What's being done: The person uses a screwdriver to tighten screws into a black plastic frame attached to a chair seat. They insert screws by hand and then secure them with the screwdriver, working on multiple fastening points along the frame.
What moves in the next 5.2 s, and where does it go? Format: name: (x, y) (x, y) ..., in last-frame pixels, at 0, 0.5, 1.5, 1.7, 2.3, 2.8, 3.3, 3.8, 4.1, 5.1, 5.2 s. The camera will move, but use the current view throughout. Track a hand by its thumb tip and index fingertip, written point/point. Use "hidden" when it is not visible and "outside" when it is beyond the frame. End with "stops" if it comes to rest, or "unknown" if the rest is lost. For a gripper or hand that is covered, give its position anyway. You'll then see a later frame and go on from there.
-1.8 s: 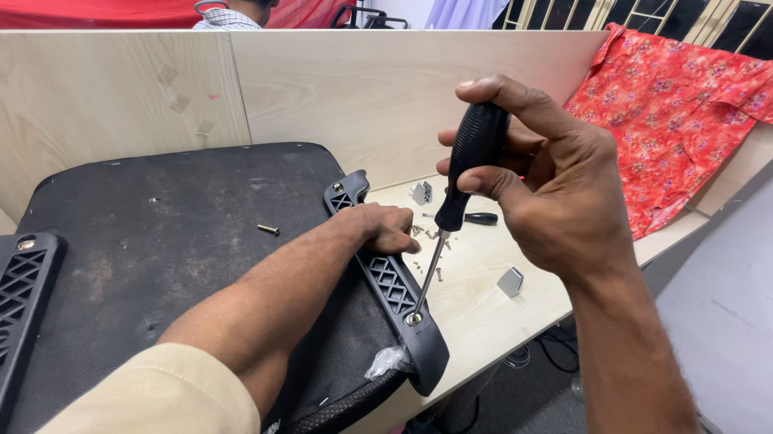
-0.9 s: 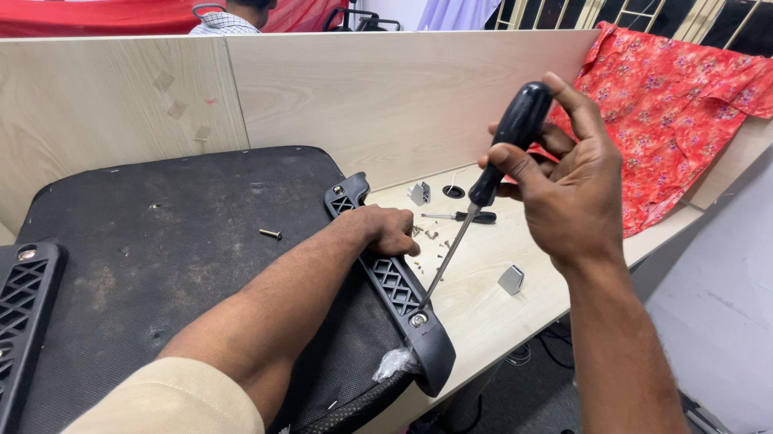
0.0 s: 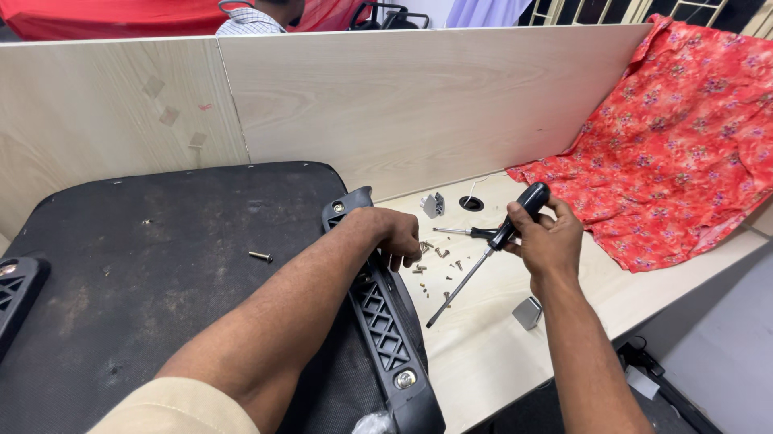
long black-handled screwdriver: (498, 242) (484, 289) (489, 288) (483, 293) stops
short black-handled screwdriver: (475, 233) (475, 233) (475, 233) (475, 233) (498, 250) (492, 218) (507, 182) (514, 204) (504, 225) (446, 292) (448, 290)
left hand: (409, 259)/(405, 266) (490, 248)/(488, 258) (501, 232)/(494, 258) (496, 230)/(487, 254) (490, 224)/(483, 242) (497, 210)/(495, 213) (498, 191)/(491, 185) (455, 267)/(446, 263) (439, 310)/(430, 316) (465, 342)/(443, 322) (465, 343)/(443, 320)
right hand: (511, 206)/(529, 198) (490, 252)/(501, 251) (485, 268)/(498, 275) (494, 255)/(513, 242) (509, 257)/(510, 252) (497, 225)/(501, 215) (518, 174)/(516, 165) (548, 158)/(510, 158) (570, 166)/(503, 159) (541, 226)/(449, 246) (544, 223)/(450, 243)

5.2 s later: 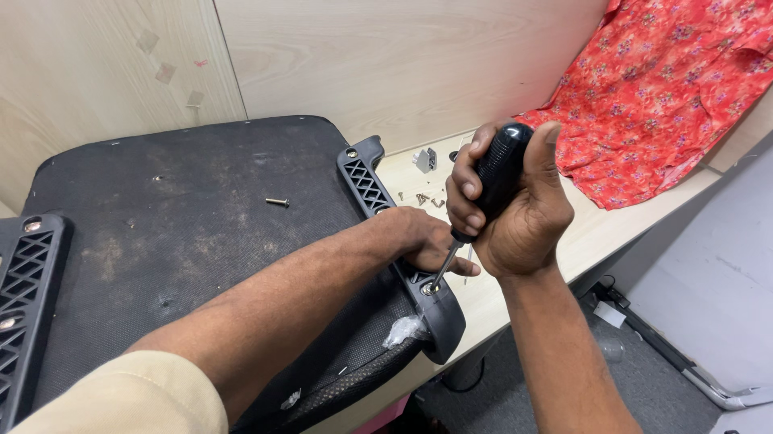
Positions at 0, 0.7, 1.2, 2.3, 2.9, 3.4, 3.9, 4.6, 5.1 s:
short black-handled screwdriver: (483, 199) (476, 199) (467, 183) (469, 181) (472, 181) (466, 182) (470, 184) (471, 187) (477, 190)
left hand: (478, 270)/(453, 257) (455, 268)/(438, 268) (473, 262)/(433, 266) (480, 258)/(450, 249) (481, 257)/(451, 248) (478, 260)/(450, 250) (477, 257)/(449, 247) (474, 261)/(449, 255) (470, 259)/(453, 245)
right hand: (569, 126)/(481, 160) (541, 124)/(466, 132) (479, 174)/(476, 79) (489, 167)/(489, 82) (499, 171)/(505, 92) (482, 167)/(503, 106) (469, 157)/(498, 102) (496, 164)/(511, 110) (491, 168)/(513, 115)

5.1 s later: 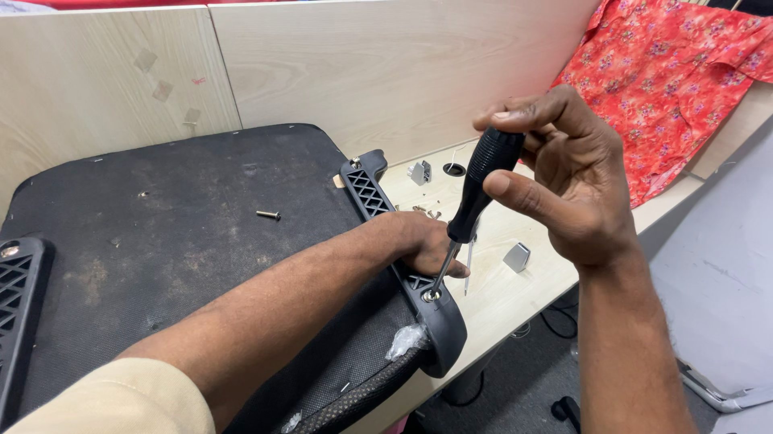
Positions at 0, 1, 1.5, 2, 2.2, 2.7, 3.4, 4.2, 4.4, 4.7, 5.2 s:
short black-handled screwdriver: (471, 207) (463, 203) (467, 204) (468, 204) (466, 203) (468, 206) (466, 208) (468, 206) (464, 209) (456, 212) (472, 216)
right hand: (484, 185)/(504, 135) (491, 189)/(478, 112) (508, 202)/(489, 123) (481, 194)/(474, 120) (490, 188)/(480, 107) (487, 195)/(487, 121) (469, 191)/(491, 131) (458, 185)/(500, 126) (483, 199)/(510, 141) (459, 208)/(462, 121) (491, 215)/(488, 137)

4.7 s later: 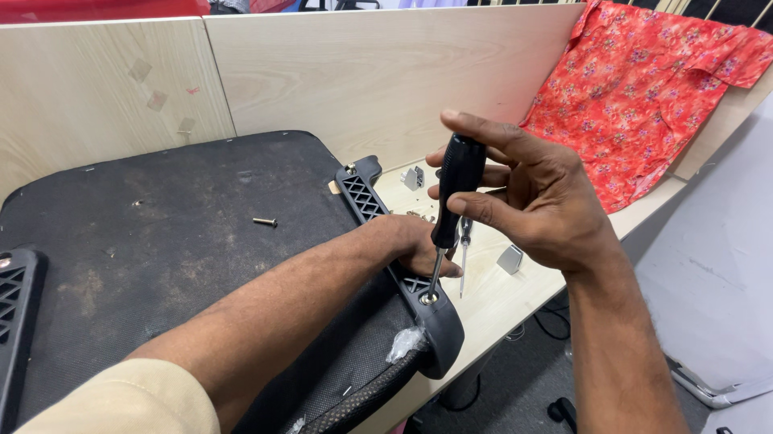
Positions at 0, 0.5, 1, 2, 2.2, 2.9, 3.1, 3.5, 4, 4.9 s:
short black-handled screwdriver: (451, 213) (467, 217) (460, 218) (462, 222) (453, 219) (477, 217) (514, 199) (523, 205) (486, 275) (484, 259)
left hand: (455, 272)/(442, 261) (454, 274)/(450, 257) (457, 276)/(452, 257) (456, 275)/(457, 256) (456, 275)/(448, 267) (455, 276)/(450, 271) (449, 276)/(442, 266) (442, 290)/(422, 284) (441, 280)/(424, 277) (423, 242)/(413, 258)
right hand: (454, 209)/(454, 127) (484, 216)/(479, 141) (469, 213)/(463, 139) (471, 216)/(462, 142) (448, 204)/(451, 142) (465, 168)/(488, 150) (510, 141)/(538, 116) (545, 179)/(561, 188) (479, 289)/(493, 287) (447, 242)/(464, 235)

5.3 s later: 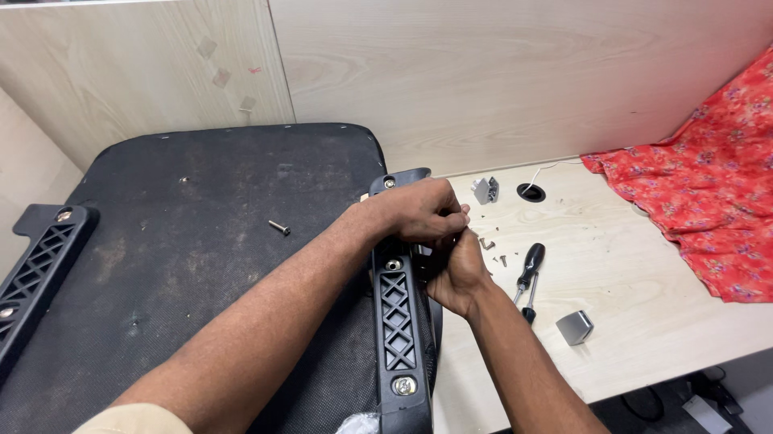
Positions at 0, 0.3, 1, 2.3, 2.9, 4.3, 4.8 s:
left hand: (466, 218)/(451, 232) (400, 149)/(402, 176) (372, 184)/(394, 164) (385, 169)/(391, 165) (380, 171)/(381, 174) (376, 183)/(379, 176) (373, 182)/(378, 174)
right hand: (463, 203)/(406, 217) (417, 187)/(383, 204) (390, 182)/(387, 196) (401, 176)/(377, 192) (393, 179)/(397, 194) (377, 189)/(381, 205) (378, 184)/(382, 197)

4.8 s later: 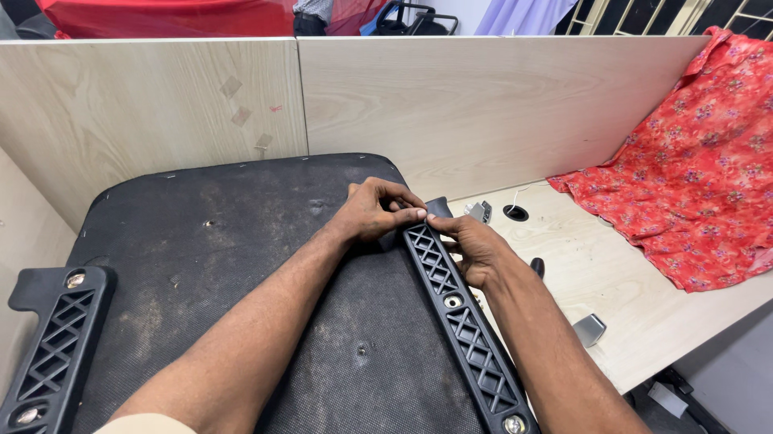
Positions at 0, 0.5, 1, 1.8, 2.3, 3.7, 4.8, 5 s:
left hand: (424, 215)/(422, 208) (416, 213)/(425, 195) (415, 212)/(406, 176) (416, 213)/(407, 176) (416, 213)/(414, 188) (417, 223)/(413, 216) stops
right hand: (430, 217)/(424, 230) (443, 220)/(430, 231) (434, 233)/(439, 267) (423, 232)/(431, 260) (419, 226)/(433, 261) (421, 231)/(424, 244) (426, 224)/(417, 238) (425, 223)/(417, 239)

